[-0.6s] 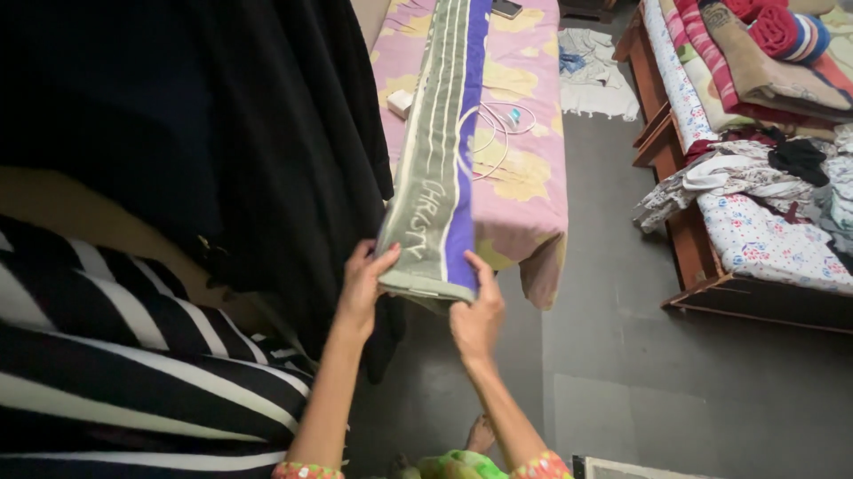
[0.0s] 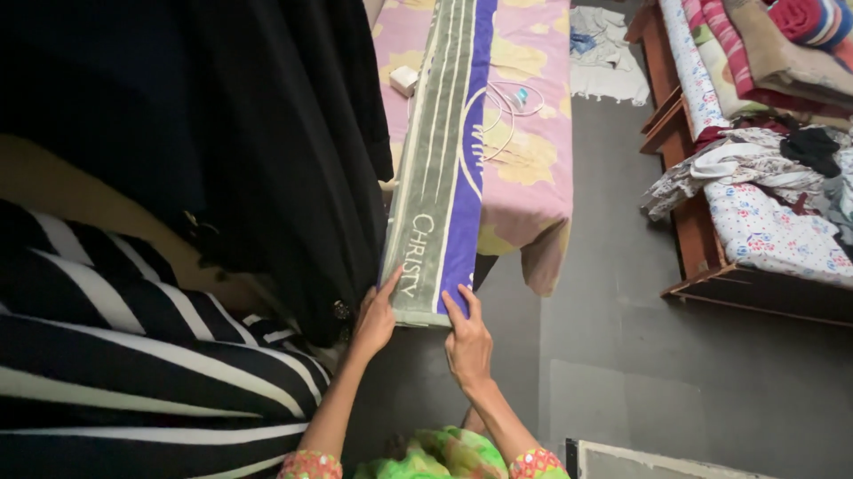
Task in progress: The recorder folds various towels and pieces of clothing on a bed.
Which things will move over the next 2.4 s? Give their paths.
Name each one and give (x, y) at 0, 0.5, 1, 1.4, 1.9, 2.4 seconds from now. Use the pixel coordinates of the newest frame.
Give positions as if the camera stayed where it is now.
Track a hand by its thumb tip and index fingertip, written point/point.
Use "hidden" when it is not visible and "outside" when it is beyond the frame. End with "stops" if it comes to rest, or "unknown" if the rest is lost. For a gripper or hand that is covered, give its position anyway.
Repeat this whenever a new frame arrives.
green and purple striped towel: (446, 160) (446, 139) (464, 63) (455, 31) (445, 36) (443, 29)
left hand: (382, 305)/(396, 266) (389, 294)/(380, 270) (424, 149)/(424, 155) (401, 93)/(400, 97) (411, 86)/(400, 86) (422, 38)/(412, 40)
right hand: (458, 331)/(445, 294) (448, 332)/(438, 291) (466, 157)/(466, 158) (453, 65)/(455, 74) (443, 38)/(447, 47) (447, 10)/(437, 5)

